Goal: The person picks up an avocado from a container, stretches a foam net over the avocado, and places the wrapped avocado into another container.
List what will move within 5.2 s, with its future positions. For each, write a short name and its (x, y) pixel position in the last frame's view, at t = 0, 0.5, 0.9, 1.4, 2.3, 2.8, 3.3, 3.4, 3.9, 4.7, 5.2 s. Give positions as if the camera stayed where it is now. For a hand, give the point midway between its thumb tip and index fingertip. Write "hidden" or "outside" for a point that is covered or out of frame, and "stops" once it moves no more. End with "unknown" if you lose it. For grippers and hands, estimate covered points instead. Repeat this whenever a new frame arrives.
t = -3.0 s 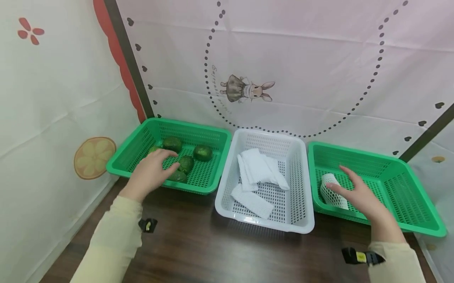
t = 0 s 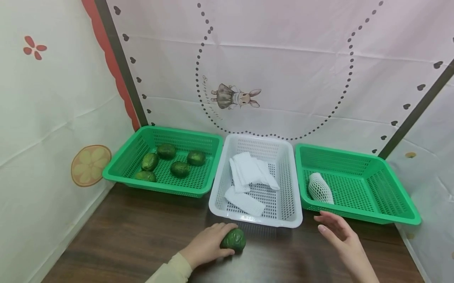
white foam net: (248, 168) (248, 168) (248, 168) (248, 168) (247, 168) (249, 160) (261, 164) (264, 175) (252, 214) (245, 211) (247, 209)
left hand: (228, 238) (228, 236) (227, 235) (211, 237) (201, 238) (206, 230) (206, 220) (209, 218) (246, 215) (240, 212) (233, 209)
right hand: (310, 216) (306, 213) (301, 210) (275, 163) (246, 175) (249, 163) (265, 167) (267, 175) (250, 202) (248, 213) (257, 206)

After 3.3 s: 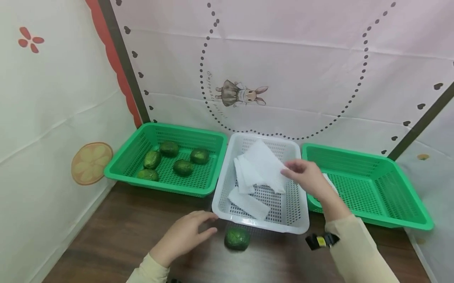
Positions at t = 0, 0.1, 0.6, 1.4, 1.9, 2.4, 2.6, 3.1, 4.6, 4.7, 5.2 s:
white foam net: (268, 164) (271, 176) (258, 218) (251, 214) (253, 211) (256, 216) (260, 220) (253, 222) (235, 246) (233, 244) (210, 236)
left hand: (210, 222) (213, 220) (252, 218) (245, 215) (238, 212) (241, 213) (245, 218) (240, 225) (226, 244) (222, 242) (199, 238)
right hand: (272, 168) (274, 177) (256, 205) (254, 216) (263, 208) (247, 216) (245, 215) (239, 216) (222, 242) (224, 240) (228, 235)

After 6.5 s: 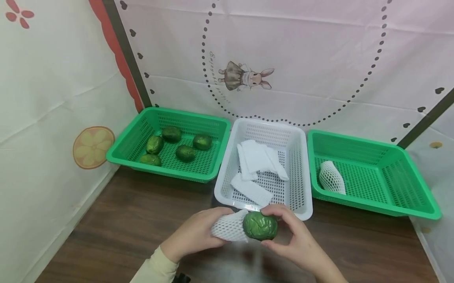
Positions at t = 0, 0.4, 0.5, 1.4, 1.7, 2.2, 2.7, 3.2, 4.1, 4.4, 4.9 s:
green avocado: (260, 226) (260, 227) (259, 227) (264, 203) (267, 200) (269, 196) (269, 194) (274, 198) (285, 202) (285, 200) (294, 188)
white foam net: (231, 226) (239, 227) (241, 226) (257, 203) (263, 199) (270, 196) (272, 194) (278, 198) (288, 202) (287, 200) (293, 187)
left hand: (223, 226) (234, 225) (235, 225) (250, 201) (256, 197) (262, 194) (262, 191) (267, 193) (280, 202) (276, 199) (262, 185)
right hand: (254, 227) (251, 227) (252, 227) (270, 206) (274, 204) (275, 198) (277, 198) (275, 198) (272, 196) (276, 195) (291, 187)

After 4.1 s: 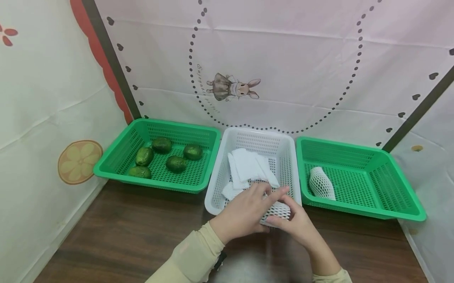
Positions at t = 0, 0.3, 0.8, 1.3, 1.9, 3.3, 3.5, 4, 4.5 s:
green avocado: (273, 210) (273, 207) (281, 195) (300, 185) (340, 175) (341, 187) (341, 187) (344, 191) (344, 191)
white foam net: (276, 210) (274, 207) (280, 194) (299, 184) (338, 171) (340, 185) (341, 185) (344, 187) (344, 187)
left hand: (269, 210) (265, 207) (251, 193) (242, 190) (221, 185) (204, 183) (201, 184) (169, 151) (171, 157)
right hand: (261, 204) (265, 202) (280, 194) (301, 184) (336, 176) (334, 190) (335, 189) (324, 172) (324, 189)

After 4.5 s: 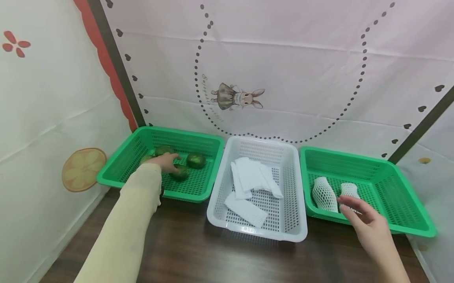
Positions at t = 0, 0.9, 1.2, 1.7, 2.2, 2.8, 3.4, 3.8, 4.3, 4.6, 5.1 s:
green avocado: (180, 172) (182, 171) (183, 171) (184, 167) (184, 158) (198, 195) (224, 234) (234, 252) stops
left hand: (174, 164) (177, 169) (177, 169) (178, 166) (181, 158) (195, 192) (220, 232) (229, 250) stops
right hand: (330, 200) (344, 232) (341, 234) (285, 230) (278, 234) (279, 233) (285, 230) (288, 231) (287, 230) (287, 230) (286, 227)

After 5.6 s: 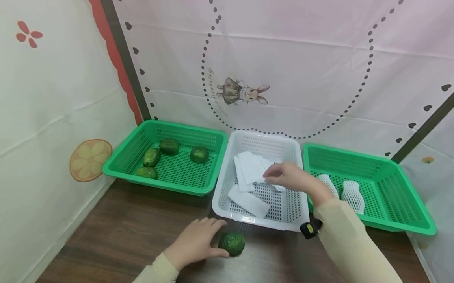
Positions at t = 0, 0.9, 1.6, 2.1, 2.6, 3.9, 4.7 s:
white foam net: (249, 201) (245, 204) (250, 188) (255, 206) (259, 221) (251, 221) (244, 233)
left hand: (218, 237) (202, 245) (207, 229) (231, 215) (241, 221) (236, 221) (232, 239)
right hand: (256, 180) (241, 201) (241, 181) (251, 197) (253, 213) (254, 220) (233, 231)

